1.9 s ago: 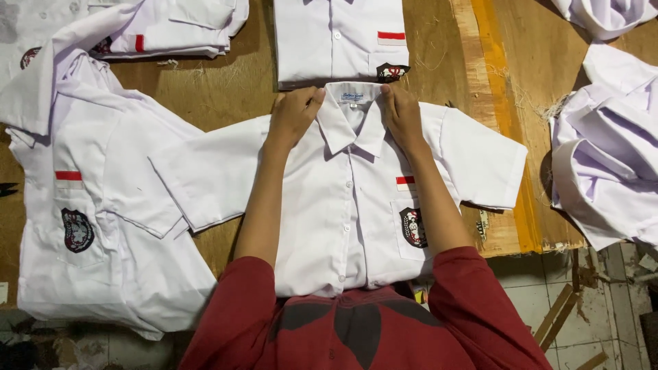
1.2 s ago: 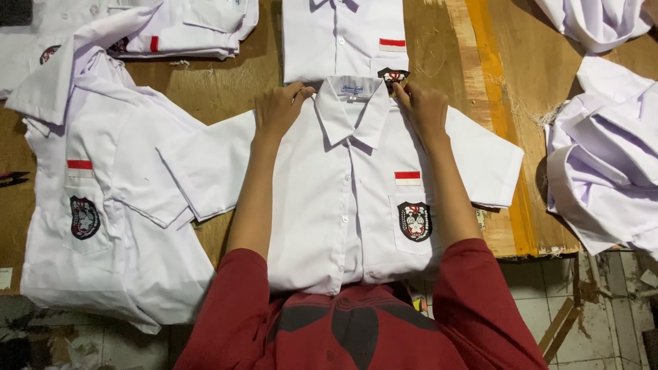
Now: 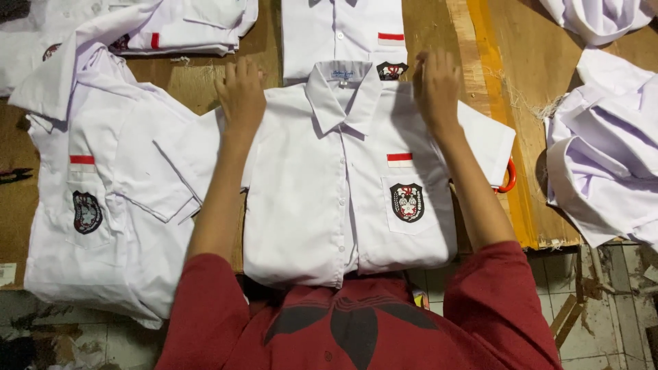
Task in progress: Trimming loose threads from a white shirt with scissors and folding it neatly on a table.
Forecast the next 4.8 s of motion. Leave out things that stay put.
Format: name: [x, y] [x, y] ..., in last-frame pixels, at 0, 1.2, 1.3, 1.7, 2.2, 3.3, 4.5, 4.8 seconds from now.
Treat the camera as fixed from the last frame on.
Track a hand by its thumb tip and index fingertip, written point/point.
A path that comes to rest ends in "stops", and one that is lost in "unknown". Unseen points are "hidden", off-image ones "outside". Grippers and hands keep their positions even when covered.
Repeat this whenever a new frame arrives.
white short-sleeved shirt with badge: [343, 187] [346, 192] [345, 192] [345, 187] [344, 189] [342, 189] [348, 158] [348, 157]
left hand: [260, 74]/[255, 66] [353, 119]/[359, 95] [357, 118]/[349, 100] [360, 104]/[347, 103] [349, 100]/[346, 87] [282, 86]/[274, 96] [340, 158]/[339, 132] [344, 118]/[342, 116]
right hand: [423, 63]/[418, 61] [389, 186]/[385, 180] [369, 181]/[377, 182] [353, 168]/[361, 174] [351, 150]/[362, 157] [412, 85]/[421, 93] [356, 147]/[362, 124] [347, 125]/[358, 125]

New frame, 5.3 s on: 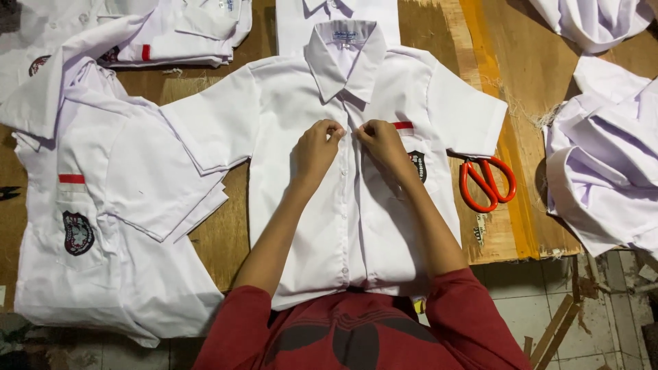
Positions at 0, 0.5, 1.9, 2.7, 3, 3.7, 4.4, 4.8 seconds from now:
right hand: [355, 132]/[360, 136] [355, 138]/[358, 142] [345, 129]/[348, 126] stops

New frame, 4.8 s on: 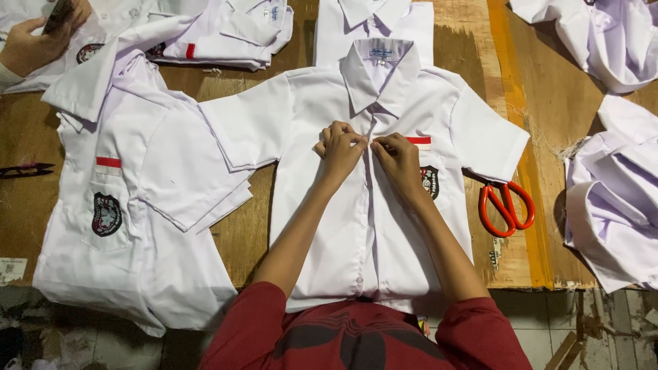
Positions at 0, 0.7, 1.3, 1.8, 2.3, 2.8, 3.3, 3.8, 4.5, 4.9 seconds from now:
left hand: [366, 143]/[364, 145] [366, 144]/[365, 144] [367, 143]/[364, 144] [368, 141]/[363, 145] [368, 143]/[364, 146] [369, 142]/[364, 145] [364, 141]/[363, 148] [371, 142]/[372, 143] [382, 137]/[380, 135] [376, 135]/[370, 137]
right hand: [373, 144]/[373, 142] [371, 145]/[374, 142] [365, 150]/[378, 149] [375, 146]/[377, 146] [372, 145]/[374, 142] [372, 147]/[375, 142] [369, 146]/[376, 143] [372, 149]/[382, 144] [380, 146]/[386, 138] [378, 150]/[378, 145]

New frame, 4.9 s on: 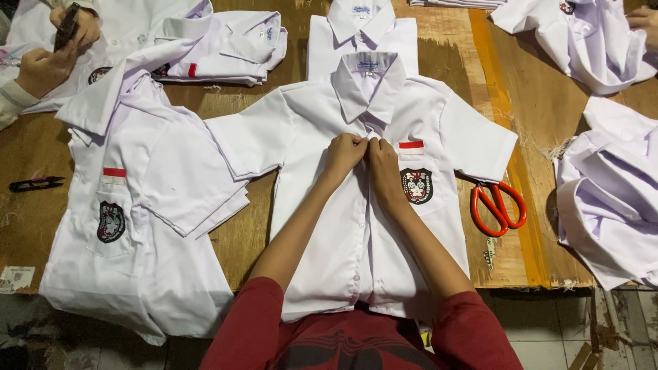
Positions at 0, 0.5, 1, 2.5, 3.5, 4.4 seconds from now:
left hand: [368, 141]/[363, 144] [373, 143]/[366, 147] [367, 148]/[364, 146] [366, 156]/[363, 150] [369, 144]/[363, 149] [368, 144]/[361, 149]

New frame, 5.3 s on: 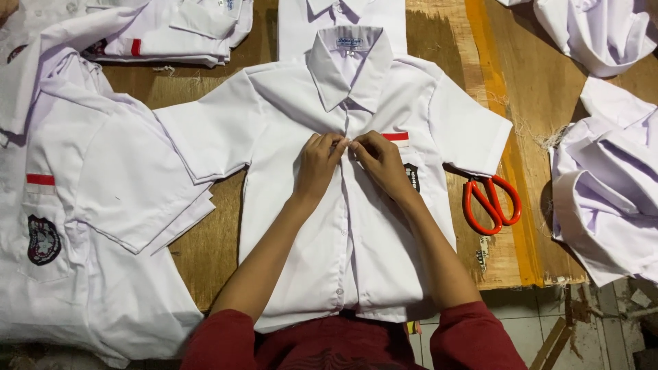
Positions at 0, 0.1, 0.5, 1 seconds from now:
left hand: [348, 141]/[342, 144] [348, 141]/[342, 145] [346, 146]/[333, 126] [331, 147]/[337, 125]
right hand: [351, 144]/[351, 147] [352, 143]/[353, 144] [354, 145]/[354, 146] [352, 162]/[354, 139]

